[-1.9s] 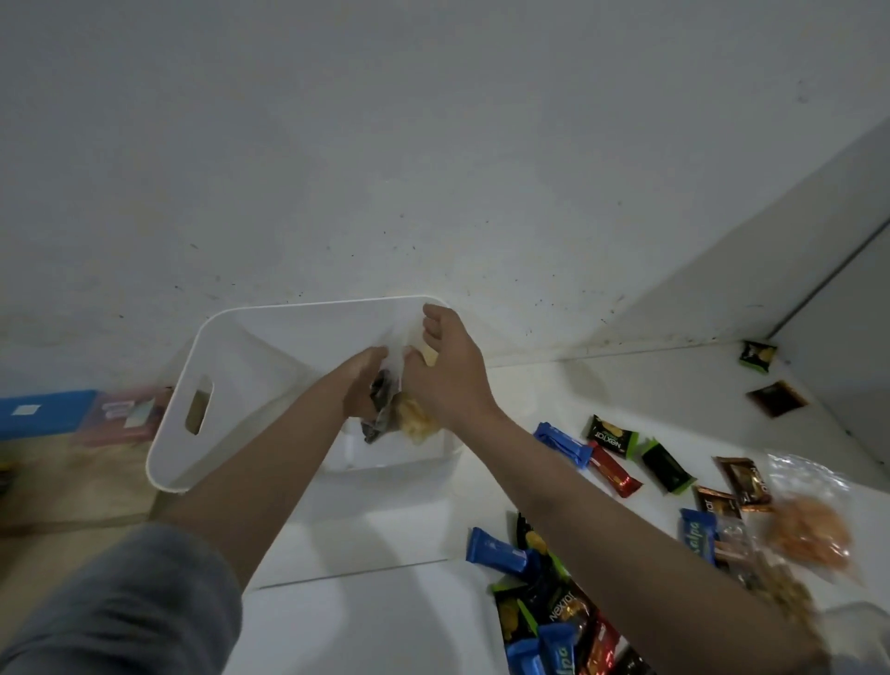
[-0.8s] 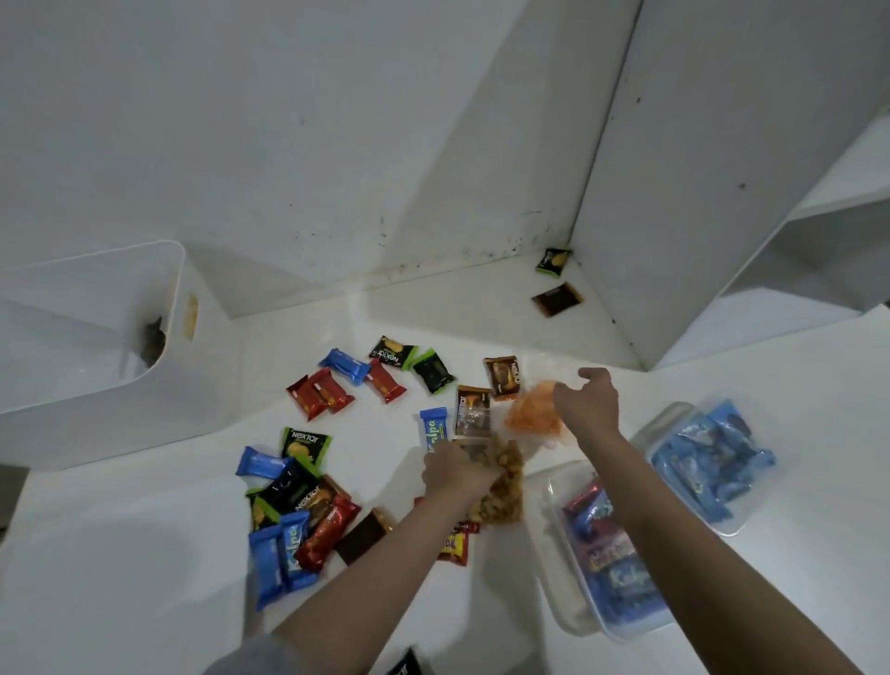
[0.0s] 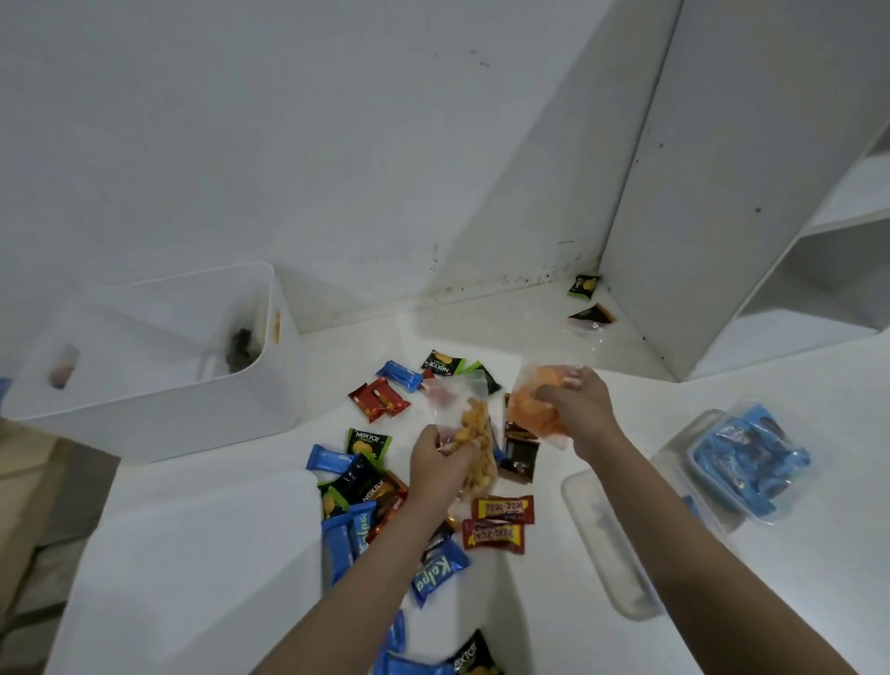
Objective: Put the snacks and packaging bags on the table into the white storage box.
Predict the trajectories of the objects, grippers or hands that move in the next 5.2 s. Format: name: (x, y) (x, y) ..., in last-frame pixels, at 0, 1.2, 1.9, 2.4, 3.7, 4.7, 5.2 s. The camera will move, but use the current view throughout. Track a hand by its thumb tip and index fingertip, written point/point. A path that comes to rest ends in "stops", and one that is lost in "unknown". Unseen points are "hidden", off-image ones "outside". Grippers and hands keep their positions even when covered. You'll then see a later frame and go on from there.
clear bag of brown snacks: (473, 438) (164, 336) (152, 363) (152, 363) hidden hidden hidden
clear bag of orange chips: (540, 402) (202, 309) (168, 316) (157, 328) (180, 370) hidden hidden
clear container of light blue snacks: (751, 461) hidden hidden hidden hidden (762, 463) (751, 441)
clear container of blue and red wafers: (691, 508) (691, 508) (691, 508) (691, 508) (691, 508) (649, 531) (632, 507)
left hand: (473, 440)/(461, 436) (212, 321)/(184, 323) (150, 278)/(186, 300) (121, 320)/(130, 340) (189, 333)/(163, 323) (646, 530)/(597, 524) (627, 499)/(609, 501)
right hand: (531, 395)/(545, 375) (241, 286)/(225, 272) (198, 289)/(178, 281) (187, 283)/(194, 267) (332, 448)/(365, 420) (763, 495)/(800, 501) (783, 479)/(774, 483)

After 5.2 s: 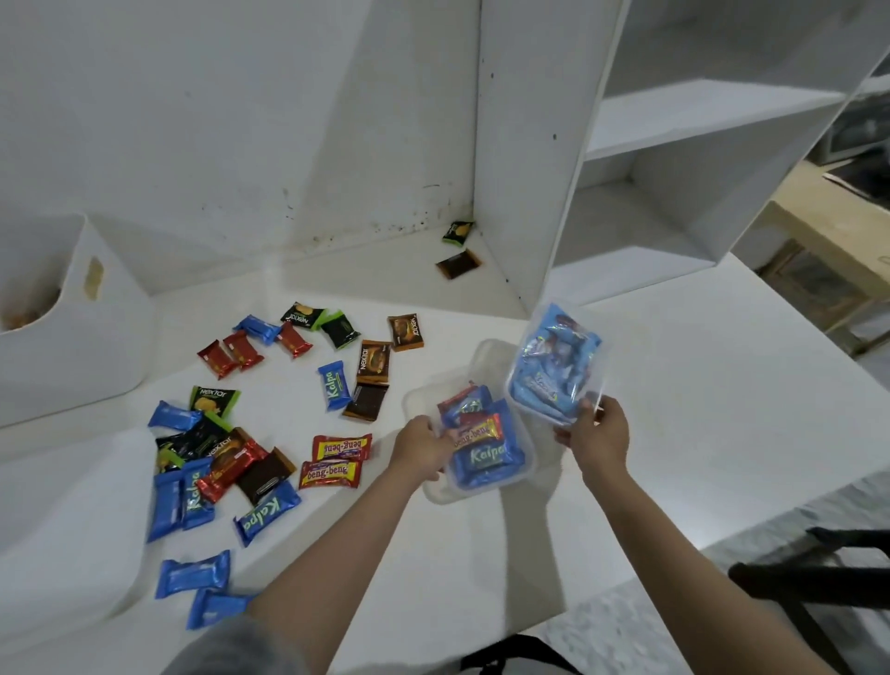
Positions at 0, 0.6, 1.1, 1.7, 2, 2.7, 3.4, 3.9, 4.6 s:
clear container of light blue snacks: (556, 365) (472, 411) (374, 391) outside outside outside outside outside outside
clear container of blue and red wafers: (480, 438) (478, 477) (358, 470) outside outside hidden hidden hidden hidden
bunch of blue wafer packets: (181, 498) (181, 498) (181, 498) (181, 498) (181, 498) (181, 498) (181, 498) (181, 498) (202, 480)
left hand: (454, 428)/(441, 432) (460, 425)/(452, 436) (348, 409)/(350, 420) outside outside outside outside (45, 440)/(48, 406) (233, 517)/(229, 480)
right hand: (586, 398)/(582, 402) (517, 426)/(513, 427) (410, 418)/(399, 432) outside outside outside outside (86, 451)/(123, 407) (244, 559)/(319, 485)

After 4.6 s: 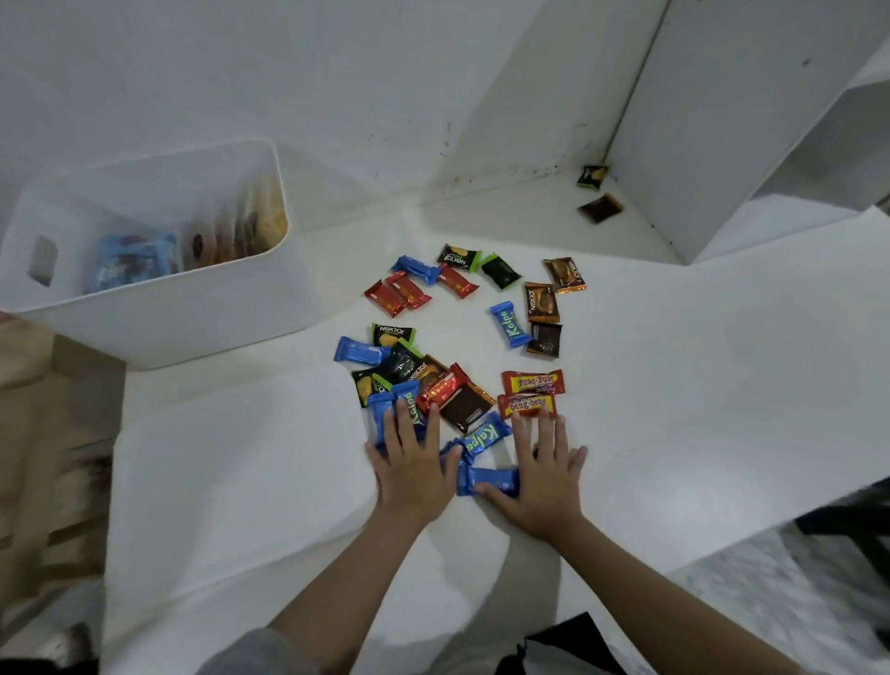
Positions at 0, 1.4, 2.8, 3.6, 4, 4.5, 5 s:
bunch of blue wafer packets: (396, 415) (370, 378) hidden hidden hidden hidden hidden
bunch of red-yellow and blue packets: (530, 395) (476, 333) hidden hidden hidden hidden hidden
bunch of black and brown snack packets: (407, 367) (407, 367) (407, 367) (418, 349) (450, 358) (370, 325) (154, 193)
bunch of blue and brown snack packets: (528, 322) (528, 322) (528, 322) (516, 316) (521, 329) (474, 301) (226, 188)
left hand: (454, 444)/(428, 414) (376, 385)/(376, 363) (308, 324)/(297, 309) (473, 367)/(437, 342) (455, 377)/(458, 359) (380, 327)/(369, 305) (169, 197)/(138, 177)
right hand: (475, 478)/(515, 419) (453, 341)/(462, 330) (370, 317)/(375, 291) (492, 346)/(499, 315) (514, 357)/(513, 329) (454, 307)/(469, 280) (197, 182)/(221, 171)

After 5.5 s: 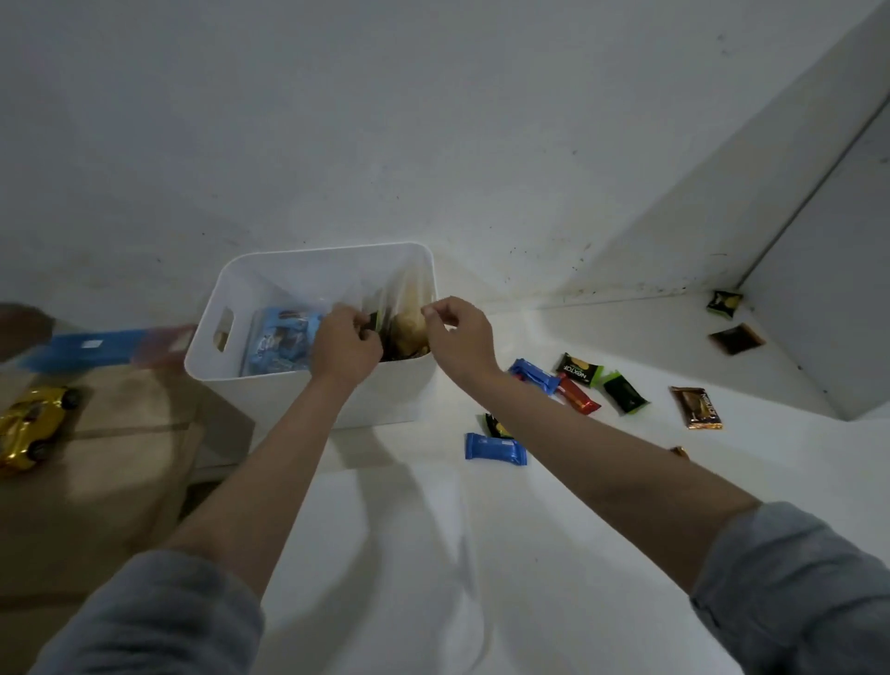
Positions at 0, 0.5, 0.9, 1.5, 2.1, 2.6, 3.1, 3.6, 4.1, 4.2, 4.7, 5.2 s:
bunch of red and blue snack packets: (534, 376) (534, 376) (531, 383) (551, 372) (551, 415) (430, 313) (332, 288) (368, 335) hidden hidden hidden hidden
bunch of red, green and brown packets: (623, 392) (623, 392) (623, 392) (631, 404) (640, 432) (490, 303) (393, 267) hidden hidden hidden hidden hidden
left hand: (364, 335)/(365, 329) (521, 417)/(494, 382) (573, 422)/(521, 376) (579, 395)/(552, 381) (569, 434)/(564, 416) (454, 326)/(441, 307) (353, 289)/(341, 277) (359, 309)/(364, 312) (455, 336)/(452, 325) (502, 341)/(499, 326) (617, 375)/(592, 348) (602, 372)/(588, 360)
right hand: (431, 313)/(423, 320) (572, 451)/(610, 410) (599, 443)/(643, 388) (617, 416)/(627, 398) (642, 438)/(638, 433) (472, 308)/(476, 304) (369, 283)/(381, 280) (367, 274)/(392, 279) (497, 316)/(495, 327) (543, 328)/(542, 336) (697, 348)/(706, 338) (703, 328)/(713, 307)

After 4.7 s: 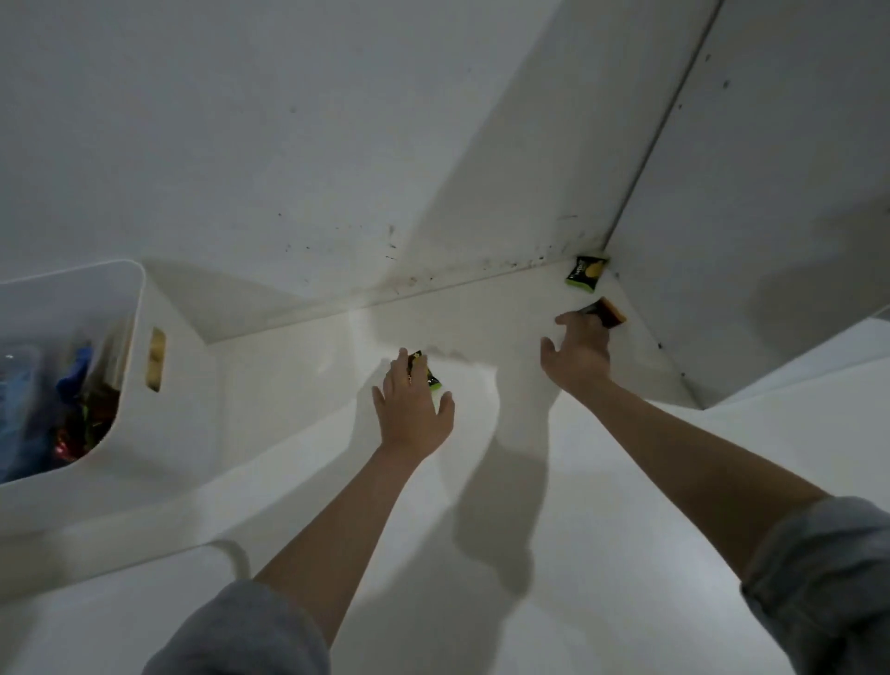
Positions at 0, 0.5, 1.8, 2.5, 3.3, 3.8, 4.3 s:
white box lid: (97, 619) (97, 619) (97, 619) (97, 619) outside outside outside
black and green Nextar packet: (421, 370) (419, 363) outside hidden hidden hidden hidden
black-green and brown packet pair: (594, 292) (587, 286) outside hidden hidden hidden hidden
left hand: (444, 392)/(419, 358) (439, 382)/(426, 368) outside outside outside outside outside
right hand: (545, 340)/(558, 324) (562, 307)/(575, 278) outside/(13, 406) outside outside outside/(71, 566) outside/(103, 404)

